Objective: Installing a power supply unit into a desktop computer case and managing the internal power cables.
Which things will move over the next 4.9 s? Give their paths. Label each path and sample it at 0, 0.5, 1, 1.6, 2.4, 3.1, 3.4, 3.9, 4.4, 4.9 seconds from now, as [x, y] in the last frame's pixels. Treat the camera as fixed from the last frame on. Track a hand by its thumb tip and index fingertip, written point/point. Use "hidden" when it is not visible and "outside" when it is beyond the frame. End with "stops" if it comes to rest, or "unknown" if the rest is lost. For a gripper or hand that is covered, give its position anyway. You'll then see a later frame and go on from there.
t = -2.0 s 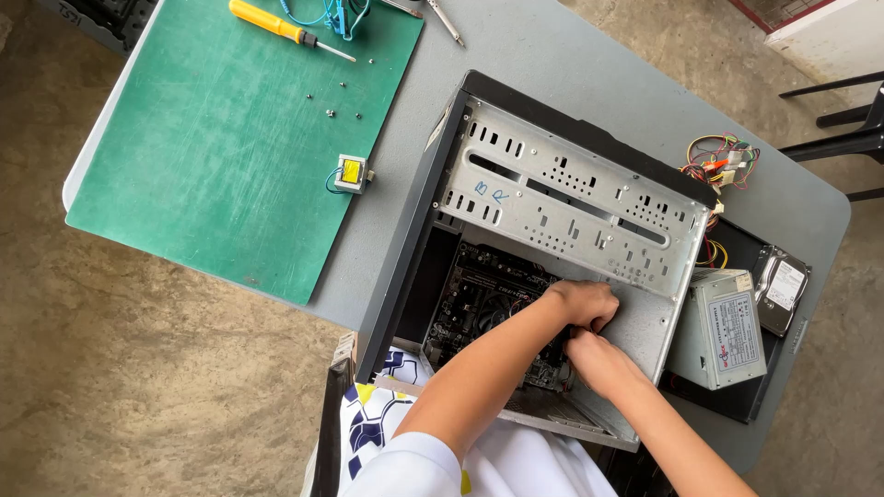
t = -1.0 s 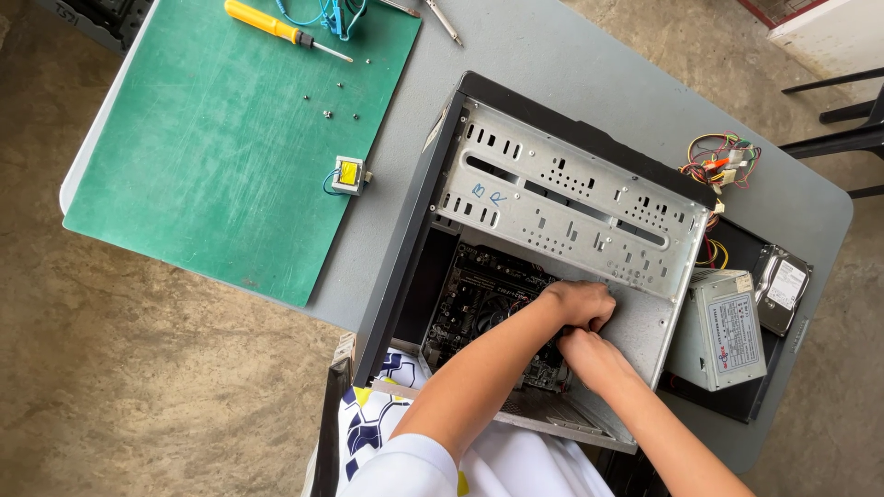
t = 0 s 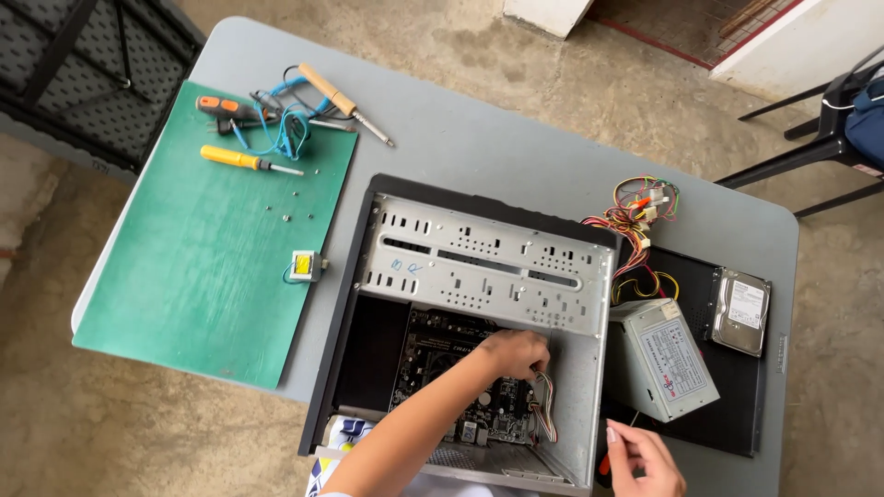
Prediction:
left hand: [532, 383]/[535, 374] [545, 386]/[559, 356] [531, 428]/[522, 434] [539, 423]/[535, 421] [523, 398]/[533, 416] [524, 390]/[535, 407] [522, 387]/[535, 410] [523, 401]/[533, 418] [525, 398]/[543, 415] [534, 404]/[543, 420]

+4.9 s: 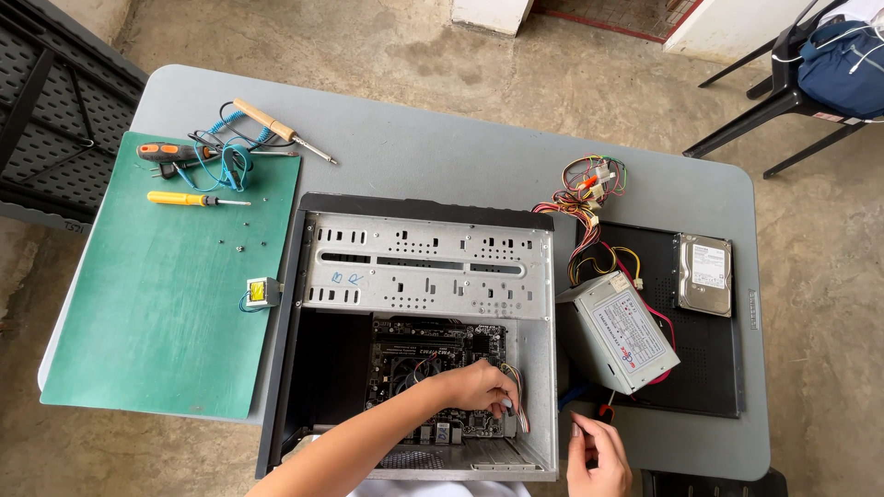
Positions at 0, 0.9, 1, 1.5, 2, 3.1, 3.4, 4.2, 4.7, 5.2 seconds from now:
left hand: [504, 397]/[513, 413] [510, 418]/[516, 417] [494, 412]/[506, 417] [498, 409]/[503, 416] [505, 415]/[506, 419] [499, 410]/[497, 419] [497, 411]/[494, 419] [500, 413]/[496, 420] [490, 400]/[501, 404] [504, 426]/[497, 432]

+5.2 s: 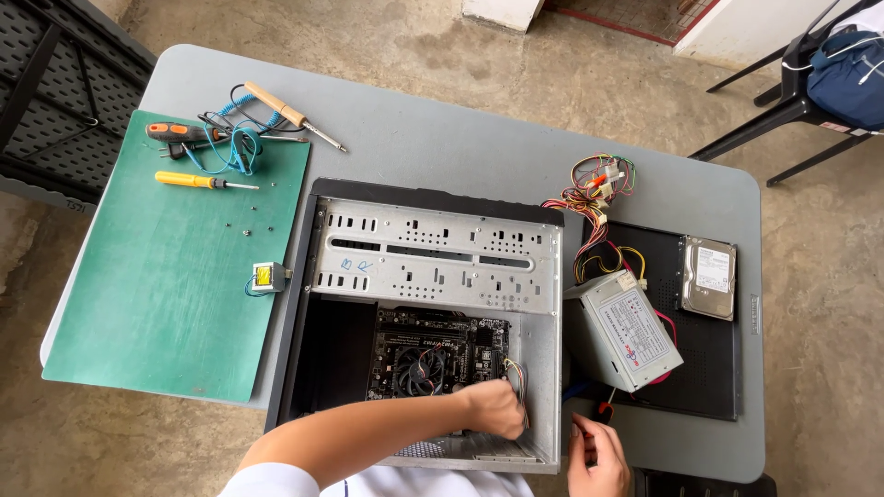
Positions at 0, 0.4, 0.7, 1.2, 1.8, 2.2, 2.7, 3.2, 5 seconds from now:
thin multicoloured case wire bundle: [521, 391] [520, 386] [518, 386] [519, 384] [513, 374] [513, 372] [513, 368] [516, 368] hidden
left hand: [504, 415]/[497, 421] [495, 412]/[494, 426] [500, 424]/[495, 436] [499, 415]/[498, 428] [396, 373]/[401, 376] [352, 374]/[352, 378] [345, 378]/[349, 384] [338, 377]/[343, 390] [290, 371]/[284, 324]
right hand: [578, 426]/[573, 416] [583, 430]/[576, 417] [584, 427]/[578, 414] [585, 425]/[581, 414] [512, 415]/[506, 421] [538, 409]/[520, 416] [523, 408]/[514, 413] [526, 405]/[514, 412] unknown

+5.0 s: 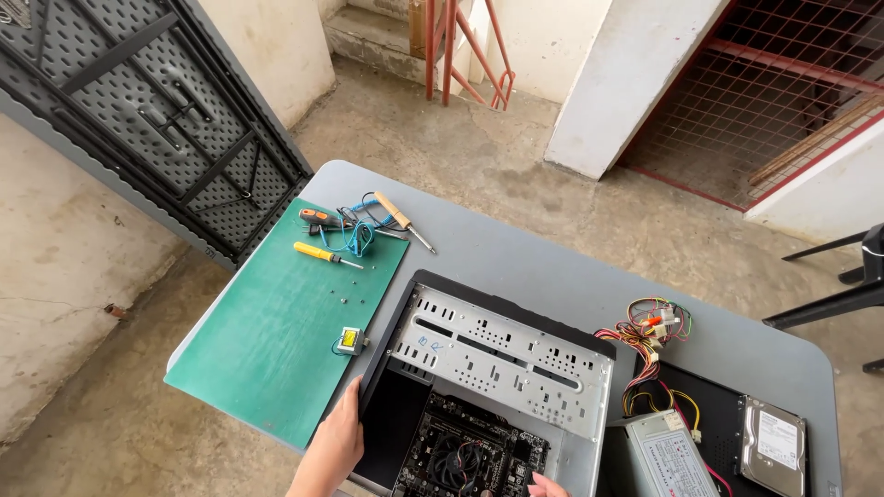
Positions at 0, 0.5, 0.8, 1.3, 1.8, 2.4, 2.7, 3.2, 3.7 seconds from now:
grey power supply unit with coloured cables: [668, 458] [668, 458] [668, 458] [668, 458] [668, 469] [661, 467] [661, 466] [705, 485] [780, 492]
left hand: [353, 421]/[359, 378] [351, 426]/[362, 374] [355, 420]/[364, 376] [356, 416]/[363, 373] [358, 415]/[362, 375] [358, 416]/[364, 376] [359, 415]/[363, 375] [366, 412]/[365, 376] [368, 410]/[365, 376]

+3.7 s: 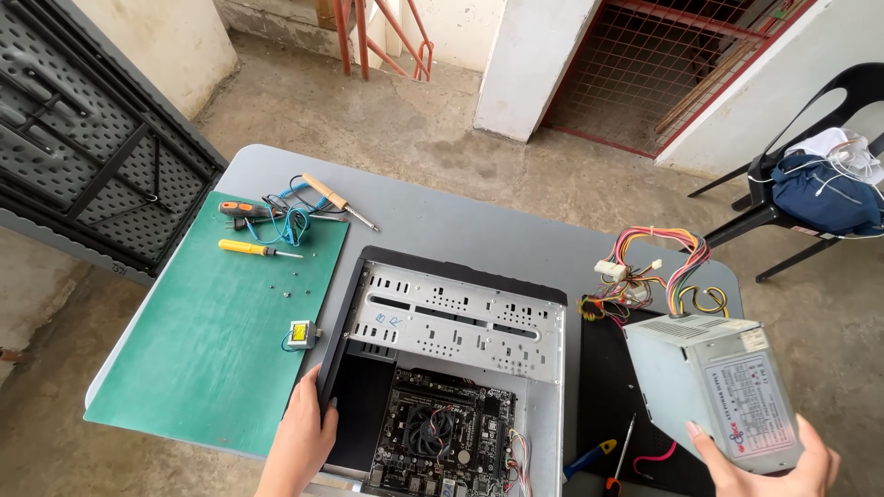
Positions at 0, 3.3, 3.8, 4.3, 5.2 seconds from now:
grey power supply unit with coloured cables: [716, 393] [506, 372] [423, 415] [382, 443] [376, 442]
left hand: [331, 403]/[322, 368] [462, 410]/[417, 292] [341, 474]/[368, 323] [334, 488]/[337, 377] [323, 496]/[320, 381]

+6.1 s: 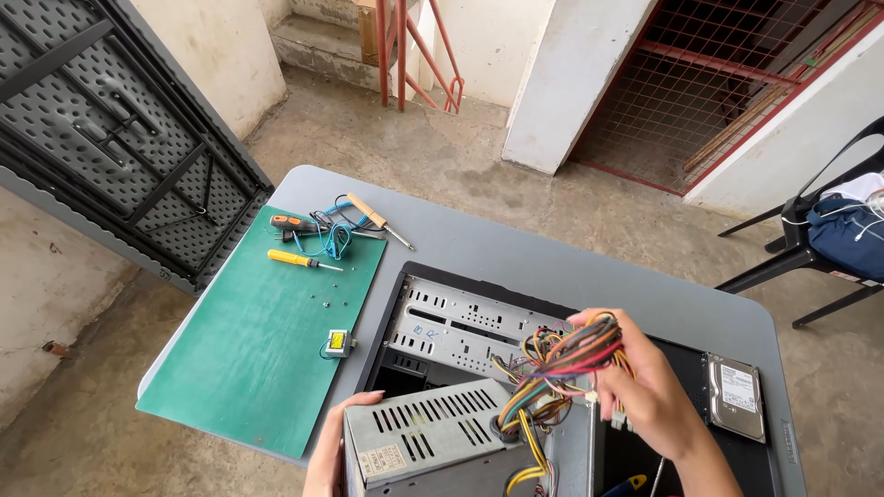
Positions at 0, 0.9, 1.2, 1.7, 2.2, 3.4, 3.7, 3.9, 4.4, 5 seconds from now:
grey power supply unit with coloured cables: [435, 450] [430, 449] [430, 446] [428, 446] [435, 444] [424, 432] [423, 426] [420, 423] [403, 413] [375, 413]
left hand: [382, 469]/[383, 393] [370, 466]/[375, 392] [369, 468]/[370, 386] [374, 459]/[372, 383] [372, 453]/[379, 379] [386, 464]/[378, 363] [399, 456]/[370, 359] [412, 462]/[368, 357] [391, 479]/[351, 338] [307, 426]/[308, 341]
right hand: [597, 360]/[568, 335] [596, 400]/[554, 363] [575, 405]/[550, 389] [620, 470]/[582, 437] [618, 482]/[587, 434] [636, 425]/[623, 374] [616, 442]/[591, 430] [565, 478]/[564, 420] [589, 402]/[585, 413] [600, 423]/[630, 424]

